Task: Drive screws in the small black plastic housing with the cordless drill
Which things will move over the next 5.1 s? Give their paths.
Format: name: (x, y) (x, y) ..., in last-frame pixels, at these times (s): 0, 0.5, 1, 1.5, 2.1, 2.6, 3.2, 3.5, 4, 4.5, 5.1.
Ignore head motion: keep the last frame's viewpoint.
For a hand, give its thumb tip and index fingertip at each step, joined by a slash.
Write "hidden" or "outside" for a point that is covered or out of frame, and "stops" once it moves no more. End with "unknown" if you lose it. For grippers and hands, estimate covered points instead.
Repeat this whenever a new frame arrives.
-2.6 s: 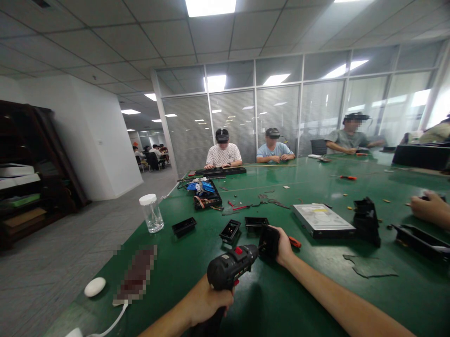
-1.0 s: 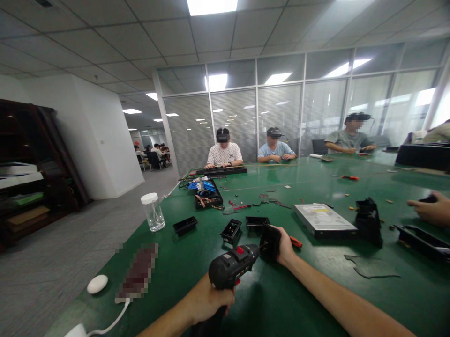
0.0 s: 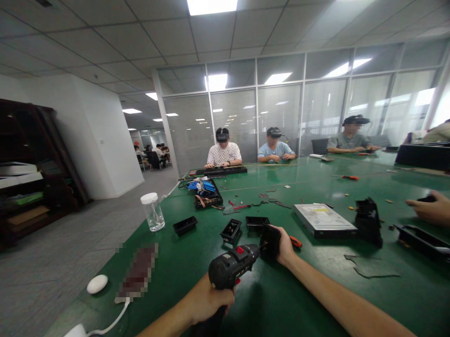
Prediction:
black and red cordless drill: (229, 270) (229, 269) (229, 269) (228, 269) (228, 269) (228, 269) (228, 269) (229, 269) (230, 270) (235, 271) (235, 262)
left hand: (230, 304)/(236, 296) (231, 302)/(236, 296) (231, 303)/(237, 295) (231, 302)/(238, 294) (231, 303)/(237, 295) (231, 303)/(237, 295) (231, 302)/(237, 295) (230, 303)/(237, 296) (230, 303)/(237, 295) (238, 305)/(242, 297) (239, 292)/(241, 289)

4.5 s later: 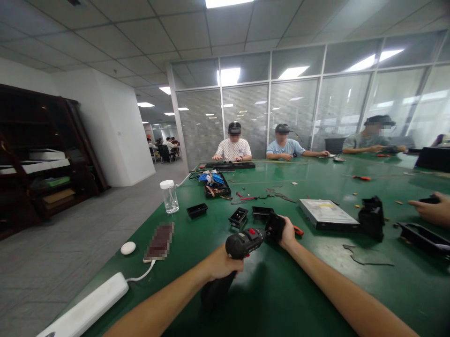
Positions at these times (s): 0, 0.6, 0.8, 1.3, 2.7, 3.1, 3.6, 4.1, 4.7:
black and red cordless drill: (241, 246) (241, 239) (240, 238) (239, 237) (240, 230) (239, 230) (236, 234) (238, 240) (239, 240)
left hand: (243, 271)/(246, 266) (244, 262)/(246, 260) (243, 263)/(245, 261) (243, 261)/(246, 259) (244, 255)/(246, 253) (240, 255)/(242, 254) (239, 258)/(241, 258) (239, 263)/(242, 260) (239, 264)/(243, 260)

